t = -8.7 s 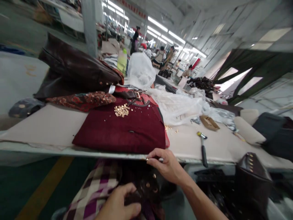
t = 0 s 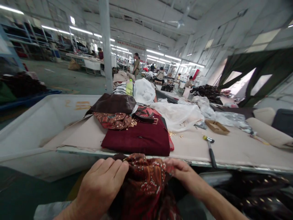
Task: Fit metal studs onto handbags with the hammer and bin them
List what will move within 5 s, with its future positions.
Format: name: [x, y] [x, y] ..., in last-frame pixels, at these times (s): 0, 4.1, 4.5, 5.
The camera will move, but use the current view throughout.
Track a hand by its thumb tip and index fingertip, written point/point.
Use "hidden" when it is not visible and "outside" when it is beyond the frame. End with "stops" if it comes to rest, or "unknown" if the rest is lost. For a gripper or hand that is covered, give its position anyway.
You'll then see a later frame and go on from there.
right hand: [169, 172]/[166, 173] [157, 143]/[153, 142] [152, 114]/[152, 115] [147, 111]/[149, 112]

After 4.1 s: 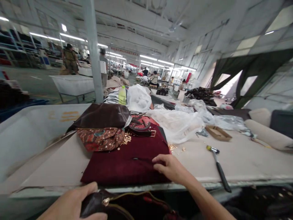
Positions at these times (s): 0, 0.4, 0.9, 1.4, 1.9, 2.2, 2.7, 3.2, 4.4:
dark brown leather handbag with patterned lining: hidden hidden hidden hidden outside outside outside [116, 206] [126, 186]
brown leather zipper pull with gold ring: hidden hidden [145, 121] [128, 163] [115, 213] outside [144, 216] [136, 182] hidden
right hand: [157, 168]/[152, 166] [149, 125]/[149, 126] [144, 122]/[146, 123] [134, 163]/[133, 161] [125, 217]/[122, 215] outside [148, 217]/[146, 198] [137, 191]/[135, 191] [224, 172]/[217, 170]

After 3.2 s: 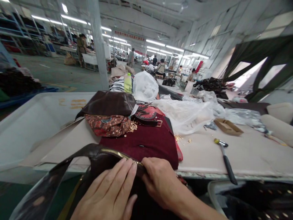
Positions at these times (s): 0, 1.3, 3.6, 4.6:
dark brown leather handbag with patterned lining: [124, 186] [132, 169] [127, 191] outside
left hand: [132, 193]/[136, 172] [126, 163]/[139, 154] [84, 186]/[82, 181] outside
right hand: [143, 174]/[141, 174] [229, 164]/[222, 161] [188, 143]/[189, 143] [153, 161]/[155, 154]

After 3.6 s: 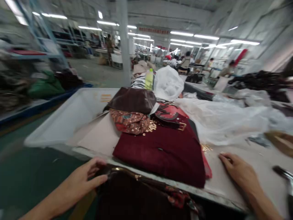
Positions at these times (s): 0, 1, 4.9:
dark brown leather handbag with patterned lining: [140, 197] outside outside
left hand: [100, 181]/[99, 173] outside outside
right hand: [217, 156]/[217, 156] [173, 176]/[175, 166] [153, 147]/[152, 147]

